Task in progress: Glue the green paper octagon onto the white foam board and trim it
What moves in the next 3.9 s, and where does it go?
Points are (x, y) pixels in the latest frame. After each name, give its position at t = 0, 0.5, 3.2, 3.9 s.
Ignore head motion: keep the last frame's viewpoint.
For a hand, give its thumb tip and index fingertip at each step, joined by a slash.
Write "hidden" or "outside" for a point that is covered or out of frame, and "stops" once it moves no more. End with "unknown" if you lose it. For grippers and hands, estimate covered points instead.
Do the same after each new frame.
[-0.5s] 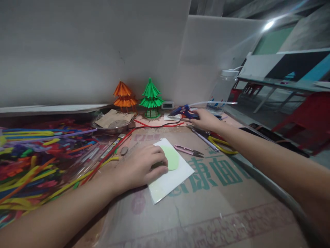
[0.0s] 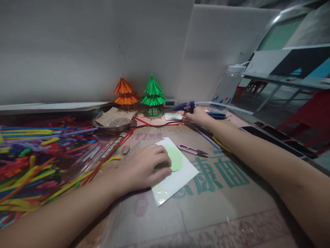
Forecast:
light green paper octagon: (171, 159) (169, 159) (164, 160) (168, 158)
blue hot glue gun: (186, 107) (212, 133) (195, 171) (198, 169)
left hand: (170, 170)/(169, 169) (170, 170)/(169, 168) (164, 162)/(168, 166) (165, 163)/(168, 166)
right hand: (185, 115)/(185, 114) (198, 142)/(197, 143) (188, 183)/(190, 175) (192, 181)/(193, 176)

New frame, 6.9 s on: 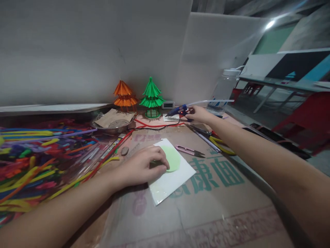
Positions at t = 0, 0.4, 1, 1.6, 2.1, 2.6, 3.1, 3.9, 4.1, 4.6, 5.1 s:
light green paper octagon: (169, 160) (168, 161) (164, 163) (169, 165) (169, 165) (167, 166) (169, 166) (170, 166) (169, 167) (168, 162) (167, 162)
pink thread snips: (190, 151) (190, 151) (186, 147) (174, 162) (174, 163) (174, 176) (175, 166) (178, 156) (177, 162) (179, 153) (182, 146)
left hand: (166, 167)/(168, 170) (166, 167)/(168, 170) (160, 156)/(164, 153) (163, 159)/(169, 153) (162, 159)/(169, 153) (162, 160)/(169, 153) (162, 160)/(169, 153) (162, 159)/(170, 153) (162, 160)/(169, 153) (161, 155)/(166, 150) (168, 167)/(170, 156)
right hand: (185, 117)/(186, 112) (189, 124)/(190, 123) (188, 147)/(191, 148) (177, 160)/(174, 161) (178, 163)/(170, 162) (179, 175)/(169, 175) (179, 164)/(170, 162) (182, 159)/(172, 157) (180, 159)/(172, 158) (182, 155)/(179, 156) (182, 148)/(183, 148)

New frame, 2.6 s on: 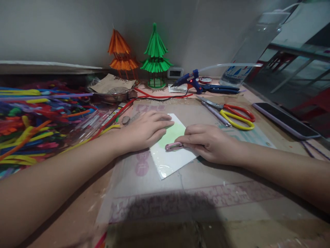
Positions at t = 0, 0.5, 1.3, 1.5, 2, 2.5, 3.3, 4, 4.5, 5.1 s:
white foam board: (172, 145) (173, 145) (175, 145) (174, 146) (173, 141) (171, 140) (176, 142) (173, 133) (171, 138) (171, 139)
light green paper octagon: (171, 137) (173, 137) (174, 137) (173, 138) (172, 134) (171, 133) (177, 137) (174, 128) (173, 136) (173, 136)
pink thread snips: (178, 145) (180, 137) (185, 126) (182, 133) (186, 123) (191, 115) (190, 119) (191, 114) (189, 120) (188, 120)
left hand: (166, 130)/(174, 125) (166, 130)/(173, 125) (166, 130)/(174, 125) (166, 130)/(173, 125) (165, 125)/(170, 121) (172, 138)/(174, 128) (172, 178)/(183, 136) (174, 142)/(168, 134) (177, 154)/(166, 140) (179, 156)/(168, 139)
right hand: (184, 145)/(173, 145) (185, 135)/(175, 134) (189, 130)/(177, 128) (185, 131)/(177, 130) (189, 126)/(185, 127) (190, 118)/(190, 119) (191, 119)/(190, 123) (192, 114)/(192, 119) (190, 121)/(189, 124) (189, 121)/(189, 124)

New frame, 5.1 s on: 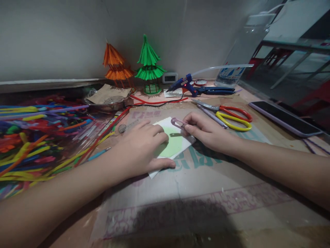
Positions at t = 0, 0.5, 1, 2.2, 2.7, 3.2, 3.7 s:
pink thread snips: (182, 125) (182, 127) (184, 122) (189, 120) stops
blue hot glue gun: (184, 83) (184, 83) (184, 83) (184, 83) (185, 80) (227, 107) (216, 146)
left hand: (175, 163)/(164, 145) (177, 163)/(165, 144) (172, 154)/(165, 149) (170, 149)/(166, 147) (167, 154)/(167, 145) (167, 146)/(166, 139) (166, 144)/(164, 137)
right hand: (184, 126)/(184, 129) (184, 127)/(184, 130) (186, 122)/(185, 125) (194, 94)/(192, 87) (186, 89)/(187, 87) (204, 123)/(200, 125) (204, 168)/(196, 155)

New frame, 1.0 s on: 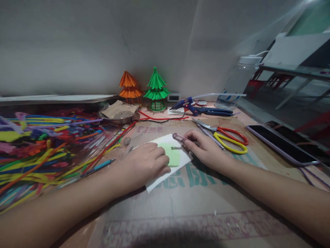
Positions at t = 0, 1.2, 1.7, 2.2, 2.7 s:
blue hot glue gun: (185, 104) (185, 104) (186, 102) (211, 136) (200, 169)
left hand: (169, 170)/(164, 165) (168, 165)/(165, 162) (165, 169)/(166, 161) (166, 162)/(165, 155) (165, 160)/(164, 153)
right hand: (184, 140)/(184, 143) (194, 115)/(193, 108) (187, 109)/(188, 107) (198, 145)/(196, 146) (195, 187)/(191, 174)

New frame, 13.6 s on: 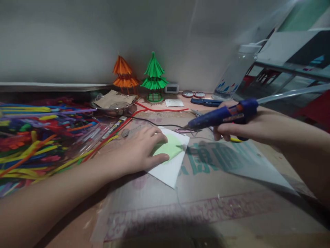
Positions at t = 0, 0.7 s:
left hand: (168, 155)/(166, 144) (163, 143)/(164, 143)

